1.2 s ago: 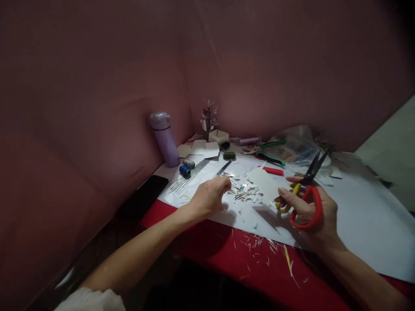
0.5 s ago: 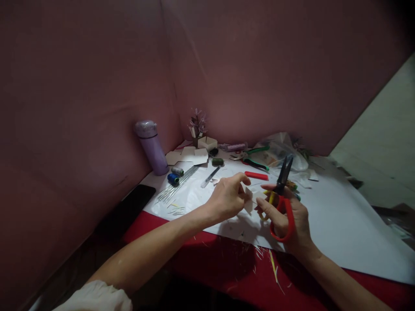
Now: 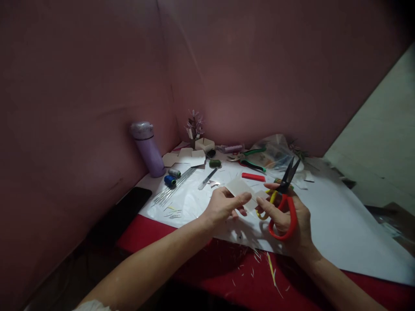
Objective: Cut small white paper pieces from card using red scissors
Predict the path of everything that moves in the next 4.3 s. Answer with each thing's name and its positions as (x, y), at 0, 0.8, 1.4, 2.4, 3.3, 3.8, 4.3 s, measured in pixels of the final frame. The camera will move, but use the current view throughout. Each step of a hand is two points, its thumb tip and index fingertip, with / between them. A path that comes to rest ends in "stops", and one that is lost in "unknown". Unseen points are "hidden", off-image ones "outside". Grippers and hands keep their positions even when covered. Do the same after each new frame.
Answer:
left hand: (251, 193)/(249, 197) (249, 199)/(249, 203) (252, 206)/(251, 206) (249, 198)/(252, 205) (250, 201)/(249, 208) (251, 204)/(248, 209) (251, 202)/(244, 208)

